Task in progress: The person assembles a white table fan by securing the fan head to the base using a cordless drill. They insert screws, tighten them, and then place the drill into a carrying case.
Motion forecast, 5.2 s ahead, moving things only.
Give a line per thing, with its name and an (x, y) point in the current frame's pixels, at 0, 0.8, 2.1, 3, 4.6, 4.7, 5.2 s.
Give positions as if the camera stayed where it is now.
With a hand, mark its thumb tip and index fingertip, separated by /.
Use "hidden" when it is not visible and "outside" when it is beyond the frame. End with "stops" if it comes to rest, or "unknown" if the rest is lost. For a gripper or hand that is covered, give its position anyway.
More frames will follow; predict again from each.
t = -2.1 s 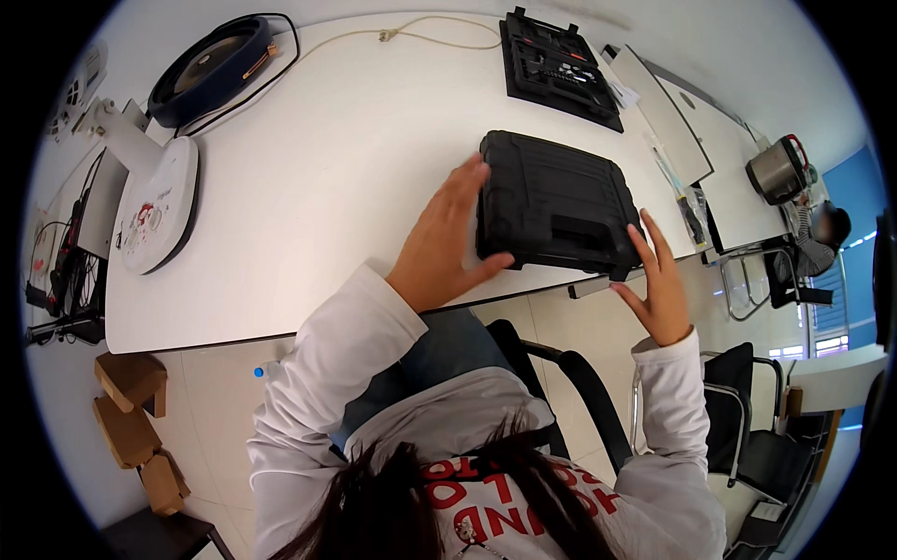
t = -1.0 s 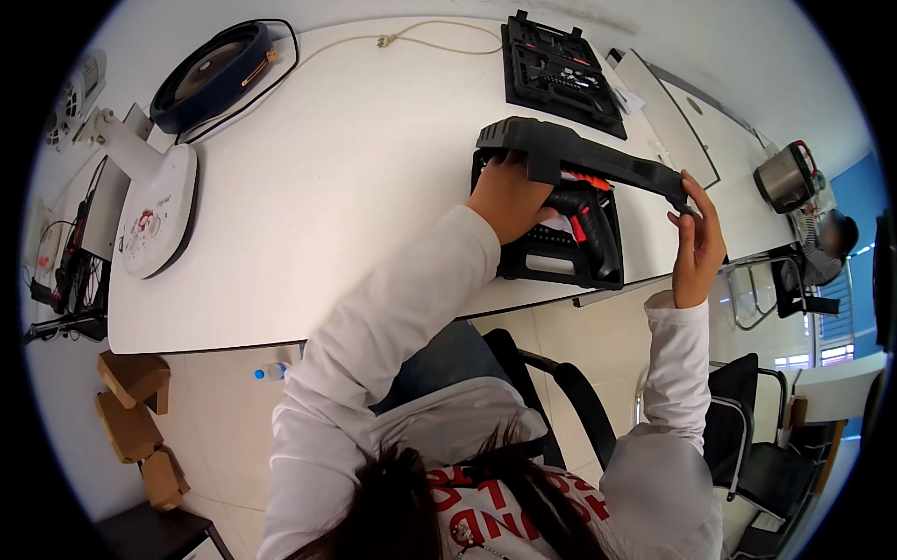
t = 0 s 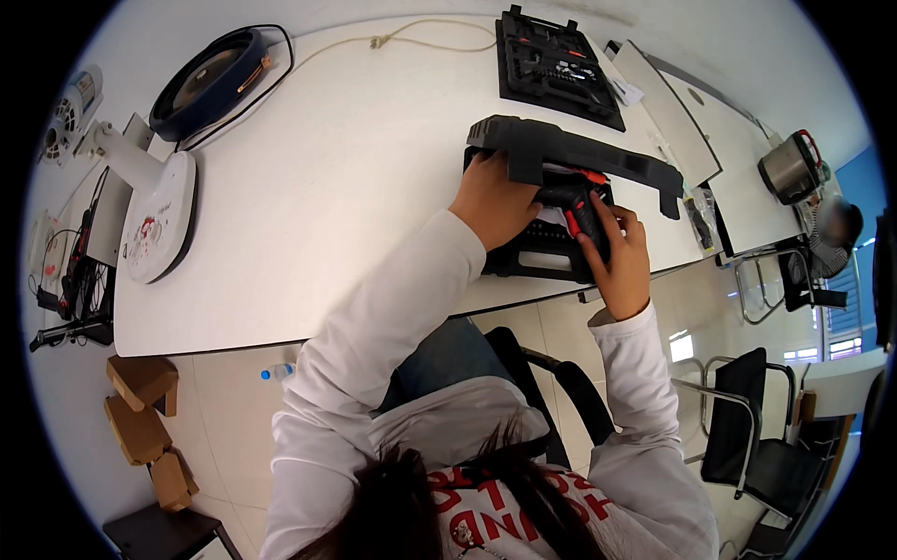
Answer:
black plastic drill carrying case: (558, 200) (554, 209) (547, 212) (546, 210) (554, 200) (552, 200) (536, 208)
left hand: (535, 205)/(536, 168) (484, 236)/(512, 190) (485, 281)/(538, 229) (485, 276)/(511, 199) (485, 264)/(498, 174) (485, 264)/(494, 171) (488, 241)/(483, 202)
right hand: (585, 237)/(597, 196) (639, 268)/(634, 229) (592, 295)/(613, 260) (595, 293)/(616, 258) (599, 292)/(623, 246) (599, 292)/(622, 245) (520, 240)/(488, 170)

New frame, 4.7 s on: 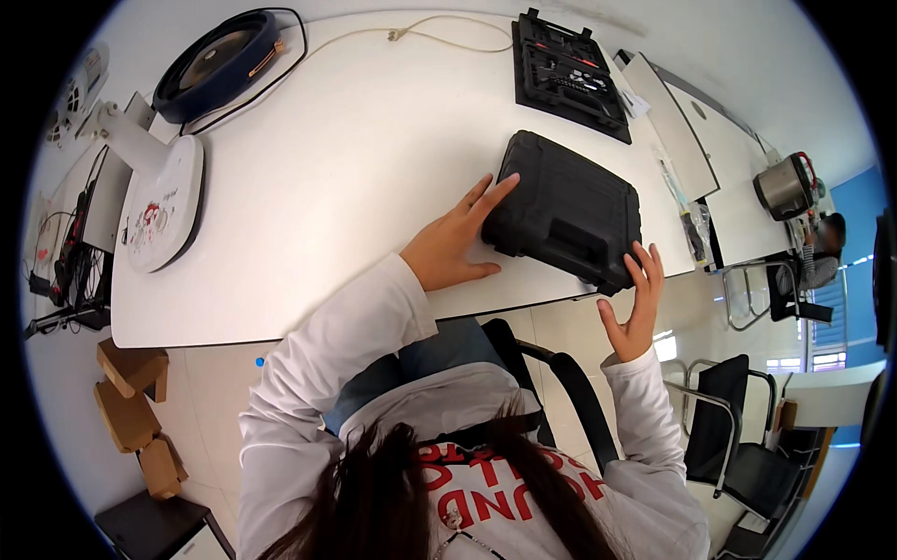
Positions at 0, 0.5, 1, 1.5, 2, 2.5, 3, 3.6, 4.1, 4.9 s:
black plastic drill carrying case: (565, 210) (550, 216) (540, 220) (530, 210) (525, 207) (534, 202) (562, 200) (589, 239) (585, 242) (755, 240)
left hand: (497, 266)/(514, 179) (499, 243)/(496, 205) (497, 249)/(496, 219) (503, 253)/(500, 214) (502, 254)/(500, 218) (499, 253)/(501, 218) (488, 251)/(491, 208) (478, 286)/(499, 243) (474, 288)/(497, 246) (458, 289)/(483, 249)
right hand: (600, 296)/(625, 256) (532, 245)/(506, 177) (541, 246)/(517, 182) (535, 245)/(513, 184) (529, 246)/(514, 189) (534, 230)/(518, 180) (585, 197)/(605, 145) (648, 288)/(632, 287) (640, 292)/(615, 290) (770, 282)/(755, 276)

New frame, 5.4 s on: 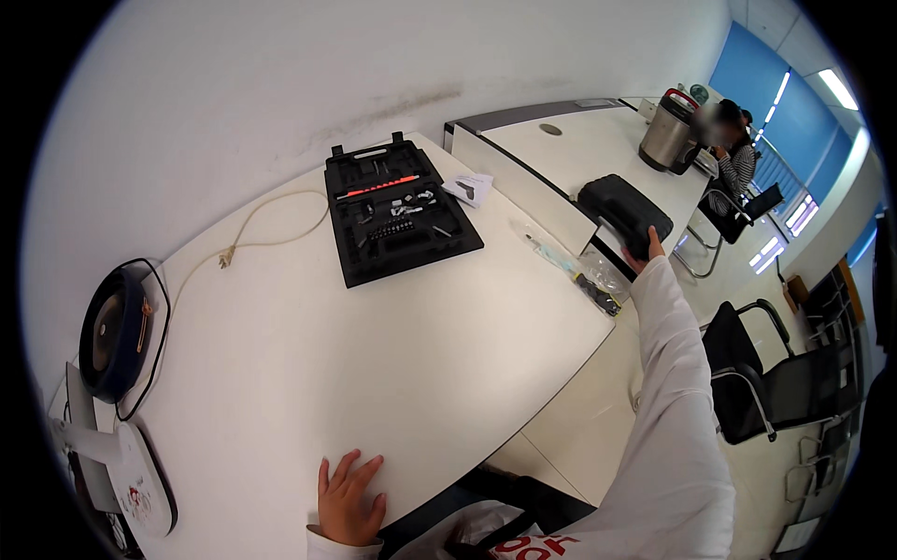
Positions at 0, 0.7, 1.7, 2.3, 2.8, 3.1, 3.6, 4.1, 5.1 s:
black plastic drill carrying case: (625, 213) (634, 201) (621, 204) (617, 204) (617, 203) (608, 198) (614, 199) (610, 198) (589, 191)
left hand: (381, 499)/(380, 465) (373, 490)/(374, 461) (359, 498)/(364, 475) (354, 496)/(359, 478) (358, 496)/(364, 472) (363, 497)/(366, 467) (362, 496)/(367, 468) (357, 500)/(365, 473) (364, 491)/(370, 465)
right hand: (652, 223)/(639, 233) (599, 174)/(606, 162) (577, 204)/(587, 176) (575, 198)/(587, 174) (580, 198)/(587, 171) (609, 200)/(619, 172) (618, 229)/(631, 198) (616, 239)/(626, 204) (608, 202)/(607, 168)

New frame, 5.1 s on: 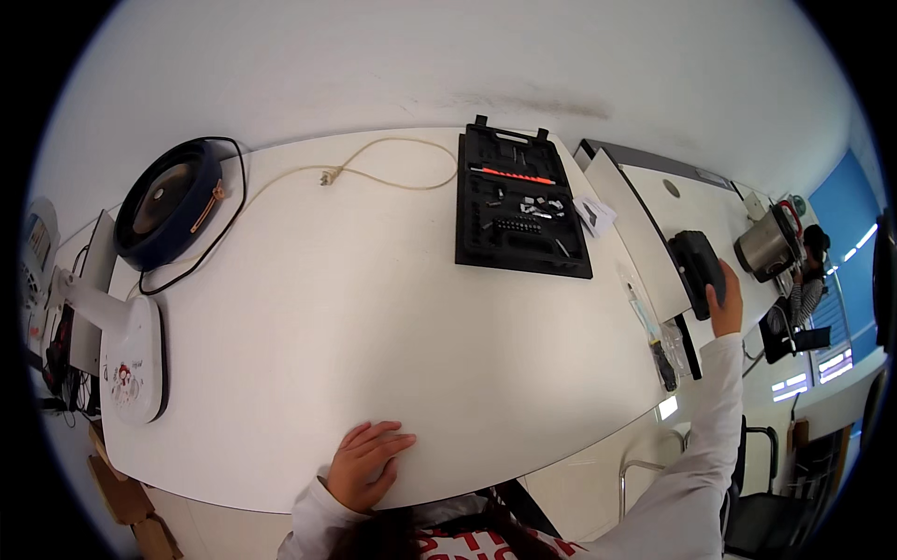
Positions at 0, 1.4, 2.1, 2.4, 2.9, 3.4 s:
black and yellow screwdriver with clear plastic bag: (653, 340) (653, 340) (527, 357) (305, 446) (299, 438) (268, 467)
left hand: (390, 462)/(411, 441) (395, 454)/(417, 435) (387, 447)/(389, 412) (240, 397)/(265, 372) (234, 411)/(254, 405) (205, 415)/(231, 433)
right hand: (707, 290)/(720, 259) (626, 287)/(649, 269) (546, 383)/(513, 380) (355, 461)/(327, 461) (351, 470)/(353, 425) (321, 499)/(317, 498)

